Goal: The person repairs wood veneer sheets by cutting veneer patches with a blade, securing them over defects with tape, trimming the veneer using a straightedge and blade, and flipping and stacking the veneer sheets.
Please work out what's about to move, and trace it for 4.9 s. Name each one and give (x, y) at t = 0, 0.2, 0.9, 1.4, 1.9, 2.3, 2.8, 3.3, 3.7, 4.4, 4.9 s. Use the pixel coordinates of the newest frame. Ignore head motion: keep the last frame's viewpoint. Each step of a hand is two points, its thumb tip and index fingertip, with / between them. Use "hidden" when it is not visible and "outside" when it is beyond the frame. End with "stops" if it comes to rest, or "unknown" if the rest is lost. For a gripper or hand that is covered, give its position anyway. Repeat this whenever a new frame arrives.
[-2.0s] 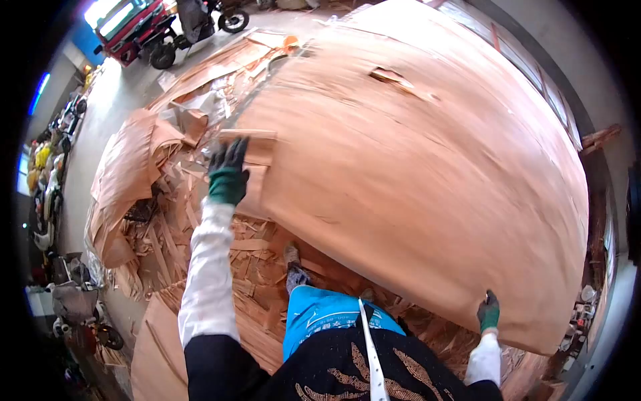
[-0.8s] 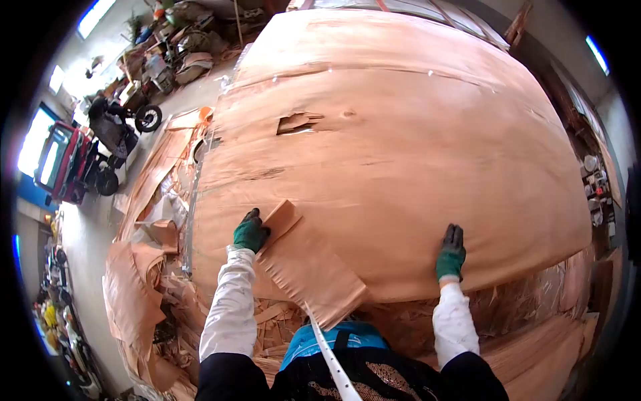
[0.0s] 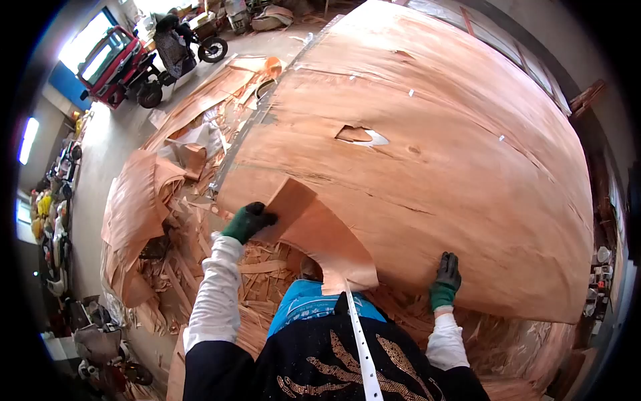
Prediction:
rectangular veneer patch strip: (322, 233) (308, 221) (297, 203) stops
left hand: (274, 217)/(270, 216) (254, 209)/(253, 208) (253, 157)/(247, 142) (311, 135)/(311, 121) (313, 132)/(312, 124) (322, 133)/(321, 120) (370, 152)/(372, 134) (371, 146)/(375, 130) (375, 135)/(379, 124) (377, 136)/(380, 124) (355, 143)/(359, 128)
right hand: (442, 270)/(446, 254) (438, 255)/(441, 235) (360, 140)/(372, 135) (370, 135)/(374, 135) (381, 146)/(381, 141) (385, 134)/(388, 135) (396, 133)/(398, 133) (391, 155)/(389, 142) (403, 143)/(402, 132) (391, 152)/(393, 141) (394, 153)/(386, 141)

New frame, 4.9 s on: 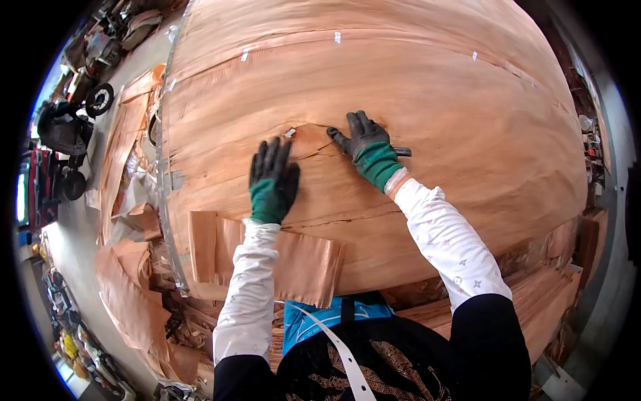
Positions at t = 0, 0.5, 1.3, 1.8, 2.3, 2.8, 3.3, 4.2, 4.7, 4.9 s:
rectangular veneer patch strip: (270, 259) (270, 259) (266, 254) (262, 252) (229, 266) (220, 227) (203, 220) (186, 221) stops
dark utility knife: (398, 151) (389, 158) (389, 160) hidden hidden hidden hidden hidden (174, 142) (171, 139)
left hand: (293, 166)/(289, 142) (309, 171)/(308, 149) (197, 266)/(175, 260) (200, 273)/(192, 266) (156, 257)/(141, 236) (193, 241)/(184, 224) (158, 212)/(158, 208) (151, 207)/(144, 192) (179, 183)/(169, 158) (179, 184)/(169, 157)
right hand: (352, 141)/(332, 128) (340, 153)/(324, 137) (337, 151)/(324, 138) (338, 162)/(313, 135) (167, 217)/(160, 215) (174, 154)/(174, 149) (198, 131)/(199, 126) (195, 136)/(195, 130) (154, 136)/(161, 134) (170, 143)/(169, 140)

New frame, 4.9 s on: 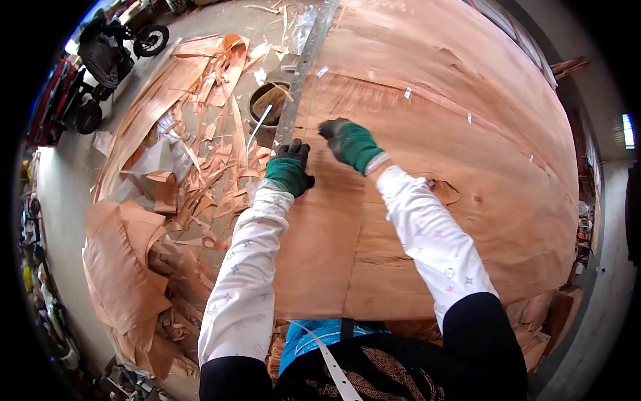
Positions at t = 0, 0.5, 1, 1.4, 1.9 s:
dark utility knife: (329, 132) (304, 144) (299, 173) (295, 199) (295, 196)
left hand: (310, 182)/(304, 146) (309, 182)/(305, 146) (311, 181)/(307, 146) (290, 192)/(311, 152) (287, 195)/(311, 151)
right hand: (328, 136)/(323, 131) (307, 142)/(303, 137) (385, 197)/(380, 190) (307, 205)/(296, 201) (310, 206)/(308, 204)

